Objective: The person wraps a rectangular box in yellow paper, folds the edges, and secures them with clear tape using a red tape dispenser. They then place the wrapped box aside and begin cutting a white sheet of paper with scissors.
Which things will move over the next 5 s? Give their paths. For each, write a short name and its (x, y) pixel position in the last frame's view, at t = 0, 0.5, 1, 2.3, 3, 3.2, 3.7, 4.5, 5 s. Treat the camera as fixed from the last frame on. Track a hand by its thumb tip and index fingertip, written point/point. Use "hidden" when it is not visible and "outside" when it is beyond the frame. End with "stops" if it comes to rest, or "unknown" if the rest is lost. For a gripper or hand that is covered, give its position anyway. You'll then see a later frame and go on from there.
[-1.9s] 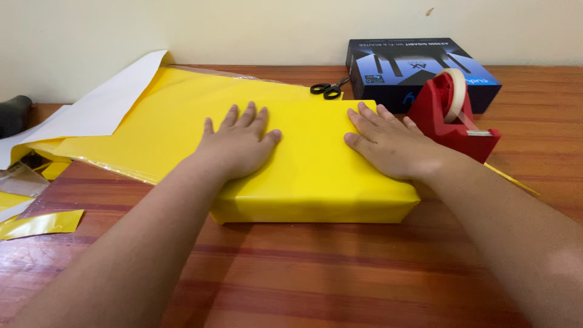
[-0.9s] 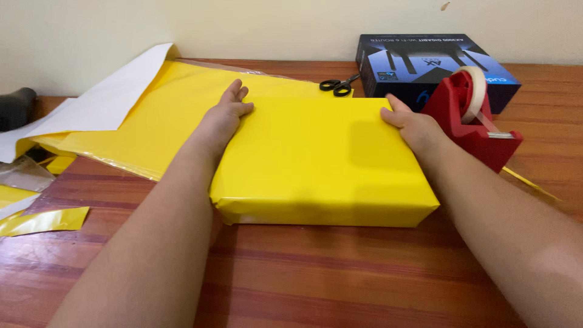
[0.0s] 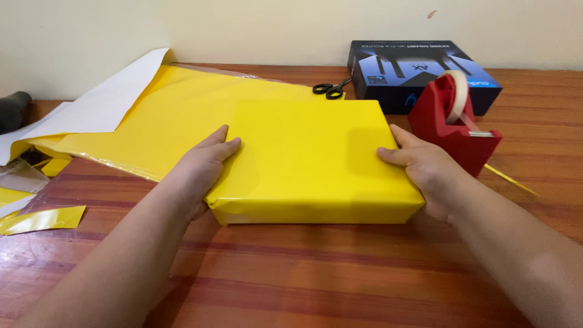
large yellow wrapped box: (310, 159) (347, 62) (384, 42) outside outside outside outside outside outside
left hand: (239, 135)/(229, 129) (270, 66)/(238, 14) (297, 27)/(301, 33) (505, 25)/(481, 47) outside outside outside outside outside
right hand: (377, 143)/(372, 126) (444, 65)/(445, 16) (466, 24)/outside outside unknown

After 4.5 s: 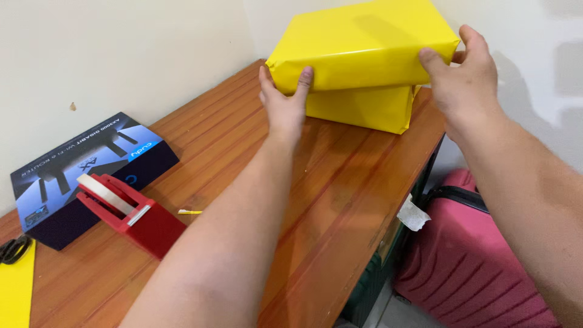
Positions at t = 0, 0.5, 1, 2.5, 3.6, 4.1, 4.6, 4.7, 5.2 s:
large yellow wrapped box: (363, 44) (363, 42) (348, 40) hidden hidden hidden hidden hidden hidden
red tape dispenser: (129, 217) (129, 217) (129, 217) (99, 243) outside stops
left hand: (311, 71)/(259, 66) (333, 102)/(302, 60) (272, 107)/(225, 58) outside outside outside unknown
right hand: (425, 51)/(461, 26) (408, 77)/(435, 43) (306, 106)/(310, 58) (152, 246)/(162, 191) outside outside outside outside unknown

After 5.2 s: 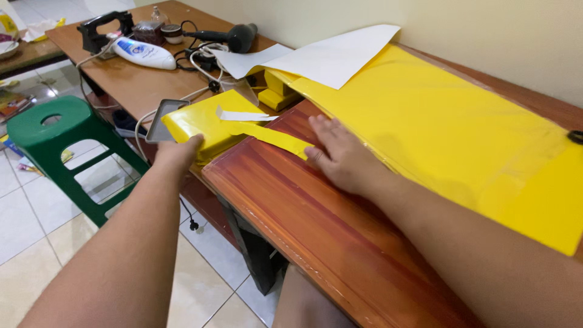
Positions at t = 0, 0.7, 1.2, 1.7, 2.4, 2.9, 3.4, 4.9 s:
flat yellow wrapped box: (211, 120) (200, 128) (156, 82) (438, 66) (579, 119) outside outside outside
paper scrap, white on one side and yellow on the other: (244, 116) (244, 116) (234, 80) (502, 119) outside hidden hidden outside
left hand: (203, 135)/(184, 139) (183, 142)/(184, 154) (145, 111)/(146, 112) (394, 84)/(381, 85) outside/(561, 99) outside outside outside/(562, 137)
right hand: (307, 151)/(314, 117) (296, 147)/(305, 116) (315, 140)/(322, 107) (540, 62)/(485, 68) outside outside outside outside

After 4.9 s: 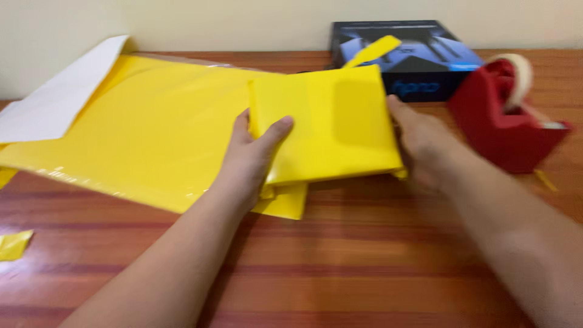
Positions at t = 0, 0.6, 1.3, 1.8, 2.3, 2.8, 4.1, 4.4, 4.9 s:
flat yellow wrapped box: (324, 128) (507, 81) outside outside outside outside hidden hidden hidden
left hand: (287, 119)/(267, 107) (464, 63)/(425, 51) outside outside outside outside (261, 89)/(228, 41) (73, 158)/(18, 131) outside
right hand: (391, 100)/(364, 114) outside/(553, 78) outside unknown

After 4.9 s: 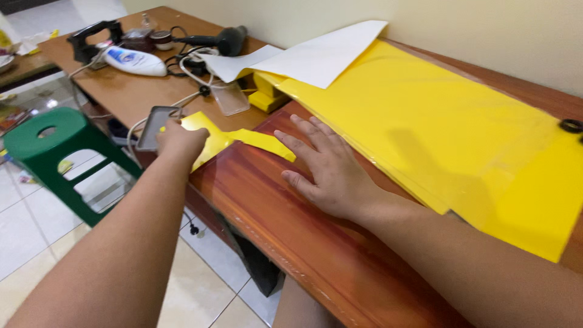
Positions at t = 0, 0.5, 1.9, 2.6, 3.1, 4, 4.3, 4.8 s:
small oblong yellow wrapped box: (202, 137) (203, 135) (206, 100) (524, 120) outside outside stops
left hand: (205, 133)/(175, 122) (235, 149)/(202, 159) (189, 110)/(190, 117) (492, 112)/(477, 124) outside outside outside outside
right hand: (286, 176)/(280, 133) (262, 165)/(262, 121) (285, 135)/(299, 99) (568, 105)/(518, 100) outside outside outside outside

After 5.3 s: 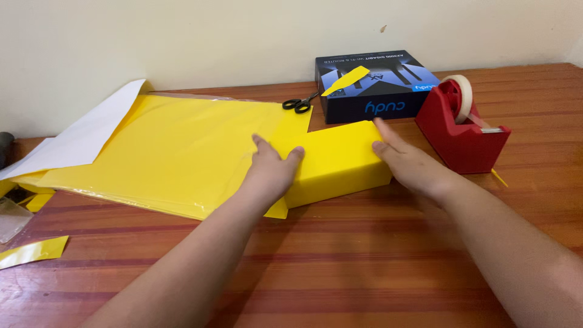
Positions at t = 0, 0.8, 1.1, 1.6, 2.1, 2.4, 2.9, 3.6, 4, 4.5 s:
small oblong yellow wrapped box: (335, 162) (457, 82) outside outside outside outside outside hidden hidden hidden
left hand: (301, 151)/(251, 135) (399, 67)/(376, 59) (523, 25)/(471, 33) outside outside outside (575, 116)/outside (95, 187)/(38, 161) (53, 186)/outside (104, 149)/(82, 145)
right hand: (377, 145)/(378, 124) (532, 68)/(514, 39) outside unknown

